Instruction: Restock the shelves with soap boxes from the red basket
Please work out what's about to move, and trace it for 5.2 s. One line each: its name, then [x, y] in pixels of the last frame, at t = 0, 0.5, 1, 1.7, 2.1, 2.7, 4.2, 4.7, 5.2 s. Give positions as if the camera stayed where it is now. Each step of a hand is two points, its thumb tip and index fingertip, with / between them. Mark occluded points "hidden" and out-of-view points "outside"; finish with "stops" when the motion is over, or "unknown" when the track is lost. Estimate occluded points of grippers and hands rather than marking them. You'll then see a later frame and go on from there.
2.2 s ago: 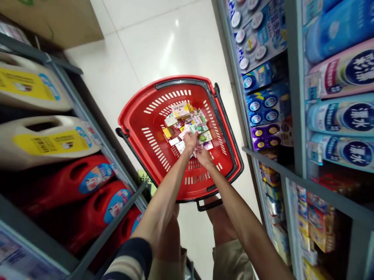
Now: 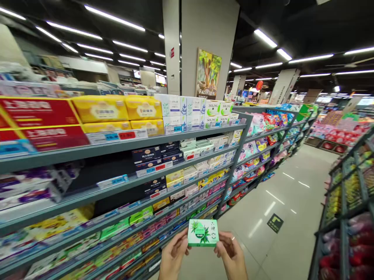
mint-green leaf-print soap box: [203, 233] [228, 194] [247, 178] [242, 199] [251, 206] [225, 248] outside [114, 234] [115, 226]
left hand: [187, 235]/[189, 227] [223, 198]/[216, 195] [249, 180]/[237, 180] [239, 204]/[233, 203] [254, 213]/[245, 216] [224, 266]/[214, 262] outside [99, 251]/[99, 245] [107, 243]/[102, 233]
right hand: [218, 239]/[216, 233] [240, 199]/[236, 195] [256, 179]/[250, 176] [250, 197]/[247, 197] [255, 202]/[249, 203] [235, 236]/[229, 234] outside/[116, 273] [124, 236]/[129, 224] [125, 226]/[127, 217]

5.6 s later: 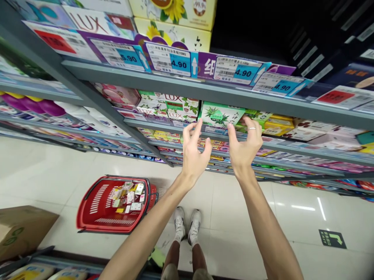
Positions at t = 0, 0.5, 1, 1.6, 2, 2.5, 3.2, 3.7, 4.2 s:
left hand: [208, 138]/[205, 117] [207, 137]/[203, 115] [206, 138]/[199, 119] [208, 131]/[210, 127] [211, 129]/[208, 126] [210, 127]/[209, 126] [201, 120]/[200, 121] [186, 121]/[186, 120] [170, 107]/[168, 107]
right hand: [231, 124]/[239, 116] [227, 122]/[236, 116] [227, 124]/[237, 115] [225, 134]/[226, 130] [224, 130]/[227, 129] [225, 130]/[226, 129] [228, 123]/[232, 123] [229, 128]/[234, 125] [189, 116]/[192, 102]

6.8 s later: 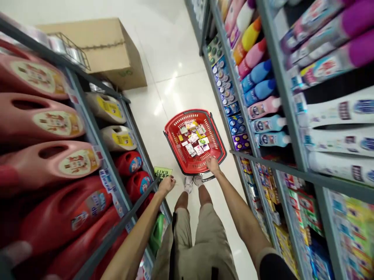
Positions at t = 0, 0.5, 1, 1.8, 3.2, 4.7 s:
lime-green leaf-print soap box: hidden [200, 138] [197, 156] hidden outside outside
left hand: [179, 178]/[177, 178] [172, 156]/[174, 157] [187, 157]/[185, 158] unknown
right hand: [204, 163]/[207, 161] [203, 139]/[201, 135] [196, 165]/[200, 151] unknown

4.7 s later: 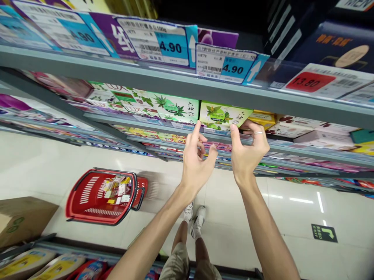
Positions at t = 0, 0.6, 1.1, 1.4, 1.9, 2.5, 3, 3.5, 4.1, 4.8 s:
left hand: [212, 147]/[202, 120] [210, 147]/[202, 121] [213, 147]/[202, 123] [203, 138]/[203, 130] [206, 132]/[209, 129] [208, 130]/[209, 129] [205, 129]/[200, 121] [203, 129]/[200, 120] [205, 131]/[201, 122] [171, 124]/[164, 116]
right hand: [234, 126]/[240, 123] [237, 127]/[235, 126] [236, 127]/[237, 126] [233, 138]/[232, 130] [232, 135]/[228, 132] [232, 136]/[230, 133] [238, 127]/[235, 128] [237, 127]/[234, 127] [237, 128]/[236, 127] [238, 129]/[240, 126]

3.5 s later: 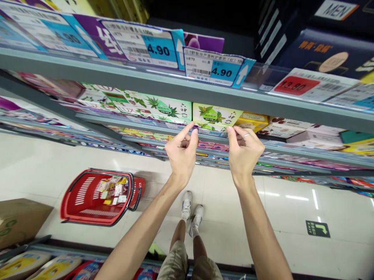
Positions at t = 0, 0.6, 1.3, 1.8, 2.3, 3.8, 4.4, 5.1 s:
left hand: [197, 130]/[194, 121] [199, 132]/[195, 123] [164, 126]/[158, 117] [152, 114]/[152, 113] [152, 113]/[153, 113] [108, 110]/[115, 102] [108, 110]/[114, 102] [108, 110]/[112, 103]
right hand: [231, 128]/[228, 128] [230, 129]/[230, 128] [231, 130]/[234, 126] [229, 126]/[233, 126] [228, 127]/[232, 127] [131, 121]/[153, 111] stops

